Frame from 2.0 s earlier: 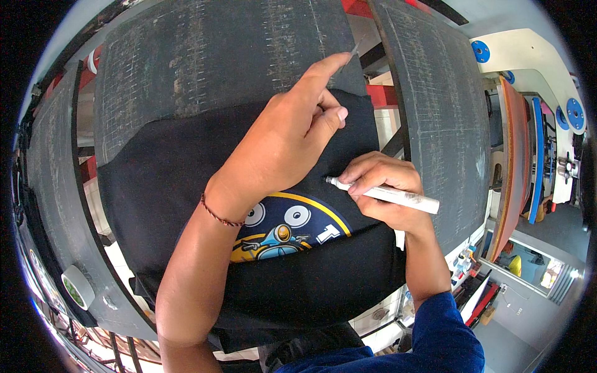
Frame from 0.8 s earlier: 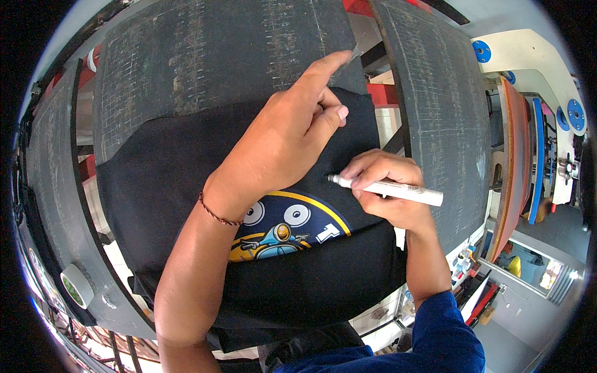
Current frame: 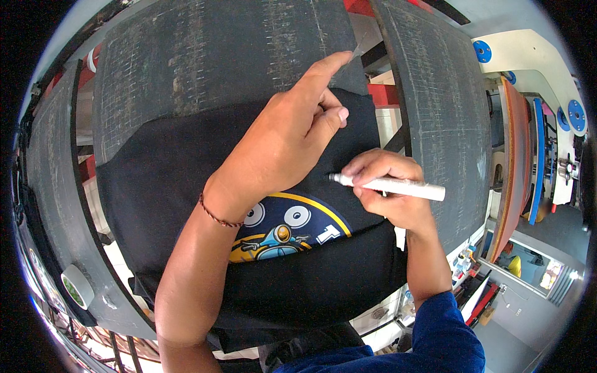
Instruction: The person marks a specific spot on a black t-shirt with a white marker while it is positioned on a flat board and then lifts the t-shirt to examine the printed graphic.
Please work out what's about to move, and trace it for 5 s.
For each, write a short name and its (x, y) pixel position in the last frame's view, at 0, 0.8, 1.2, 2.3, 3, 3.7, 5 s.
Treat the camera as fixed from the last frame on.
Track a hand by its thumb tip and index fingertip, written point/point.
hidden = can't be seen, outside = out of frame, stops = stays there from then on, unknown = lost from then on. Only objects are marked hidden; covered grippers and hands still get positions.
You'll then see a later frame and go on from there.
white permanent marker: (388, 185) (408, 169) (392, 175) (387, 191) stops
small piece of clear tape: hidden (355, 53) (356, 77) (346, 80) stops
right hand: (353, 191)/(356, 185) (373, 176)/(382, 160) (351, 184)/(360, 169) (356, 198)/(359, 193) (358, 198)/(359, 193) (357, 198)/(358, 196) (360, 194)/(358, 192)

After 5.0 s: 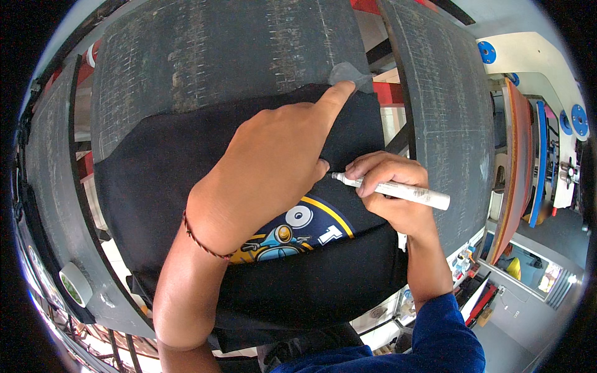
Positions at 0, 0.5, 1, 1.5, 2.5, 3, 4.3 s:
white permanent marker: (392, 188) (391, 189) (391, 189) (418, 167) (394, 183) (387, 205) (387, 199)
right hand: (362, 195)/(360, 192) (361, 195)/(359, 191) (361, 195)/(359, 191) (376, 177)/(385, 164) (352, 187)/(363, 172) (354, 197)/(358, 191) (357, 204)/(358, 199)

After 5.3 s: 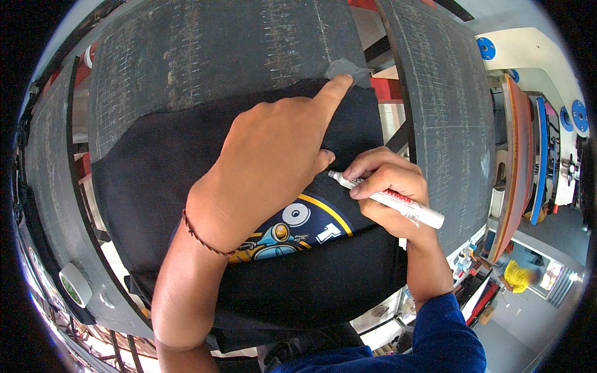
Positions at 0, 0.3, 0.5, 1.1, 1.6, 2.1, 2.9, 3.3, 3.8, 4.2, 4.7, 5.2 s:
white permanent marker: (386, 197) (388, 196) (387, 196) (386, 196) (386, 195) (389, 195) (411, 143) (435, 130) (408, 178) (397, 184) stops
small piece of clear tape: (347, 72) (348, 72) (347, 72) (347, 73) (346, 72) (347, 73) (347, 58) (346, 57) (351, 48) stops
left hand: (321, 158)/(341, 78) (321, 160)/(341, 80) (321, 158)/(341, 78) (322, 157)/(342, 80) (321, 158)/(340, 79) (321, 157)/(339, 80) (314, 109)/(338, 53) (318, 110)/(336, 52) (326, 125)/(343, 55) (324, 124)/(343, 56) stops
right hand: (357, 201)/(356, 194) (357, 203)/(356, 196) (357, 203)/(356, 195) (357, 200)/(356, 193) (356, 200)/(357, 192) (361, 200)/(364, 192) (432, 125)/(386, 118) (461, 119)/(406, 99) (374, 177)/(379, 154) (352, 184)/(365, 170) stops

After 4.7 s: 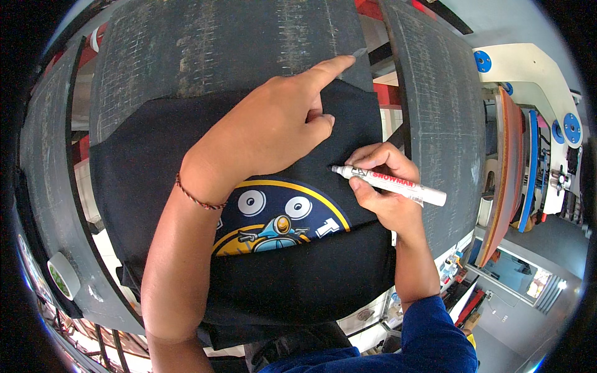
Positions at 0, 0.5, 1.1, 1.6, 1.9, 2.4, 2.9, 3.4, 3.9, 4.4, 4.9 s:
white permanent marker: (390, 183) (389, 183) (390, 182) (390, 180) (390, 182) (407, 176) (392, 184) stops
small piece of clear tape: (357, 54) (357, 55) (359, 55) (358, 55) (359, 55) (369, 64) (371, 77) stops
left hand: (325, 125)/(349, 61) (323, 124)/(348, 62) (323, 123)/(348, 60) (323, 123)/(349, 61) (323, 123)/(348, 61) (325, 142)/(357, 69) (315, 158)/(362, 82) stops
right hand: (347, 182)/(360, 170) (346, 182)/(359, 170) (347, 183)/(360, 170) (347, 182)/(360, 170) (347, 183)/(360, 171) (386, 175)/(381, 156) (355, 187)/(365, 173) (351, 184)/(361, 173) stops

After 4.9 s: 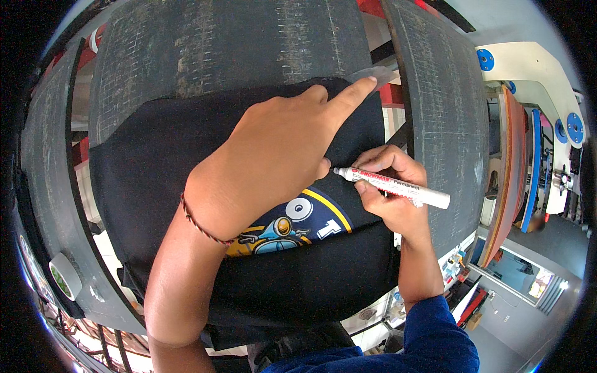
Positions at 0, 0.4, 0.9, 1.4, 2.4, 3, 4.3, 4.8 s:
white permanent marker: (393, 186) (391, 186) (392, 186) (390, 188) (403, 144) (402, 137) (366, 113) (400, 148)
small piece of clear tape: (374, 76) (374, 76) (374, 77) (368, 58) (352, 18) (361, 46) (338, 4) (356, 33)
right hand: (353, 185)/(364, 175) (352, 185)/(364, 174) (352, 185)/(363, 174) (351, 185)/(363, 174) (382, 123)/(393, 99) (384, 115)/(389, 104) (346, 97)/(360, 85) (375, 152)/(395, 127)

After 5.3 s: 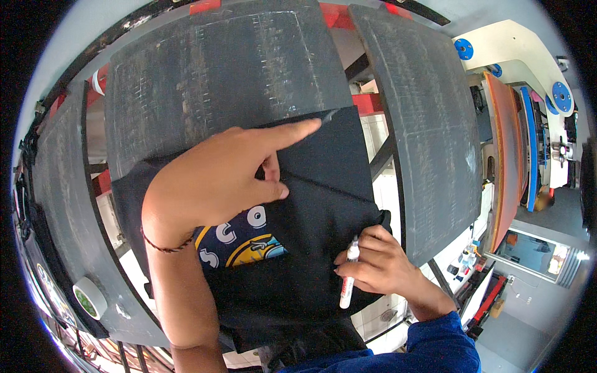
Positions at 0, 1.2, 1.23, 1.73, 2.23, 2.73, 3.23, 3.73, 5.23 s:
white permanent marker: (350, 274) (360, 294) (360, 293) (370, 293) (403, 266) (404, 139) (402, 211) (381, 211) (371, 218)
small piece of clear tape: (326, 118) (353, 99) (355, 101) (316, 50) (359, 105) (349, 110) (345, 112) (354, 111) (350, 113)
left hand: (275, 194)/(314, 120) (315, 176)/(348, 103) (317, 177)/(350, 104) (286, 130)/(309, 58) (328, 170)/(354, 111) (324, 182)/(340, 116) (318, 172)/(340, 121) (317, 159)/(342, 120) (315, 169)/(343, 121)
right hand: (343, 276)/(340, 270) (344, 296)/(353, 294) (344, 296)/(353, 294) (353, 298)/(360, 292) (374, 265)/(393, 256) (389, 123)/(409, 114) (390, 216)/(380, 185) (341, 203)/(355, 188) (334, 207)/(348, 192)

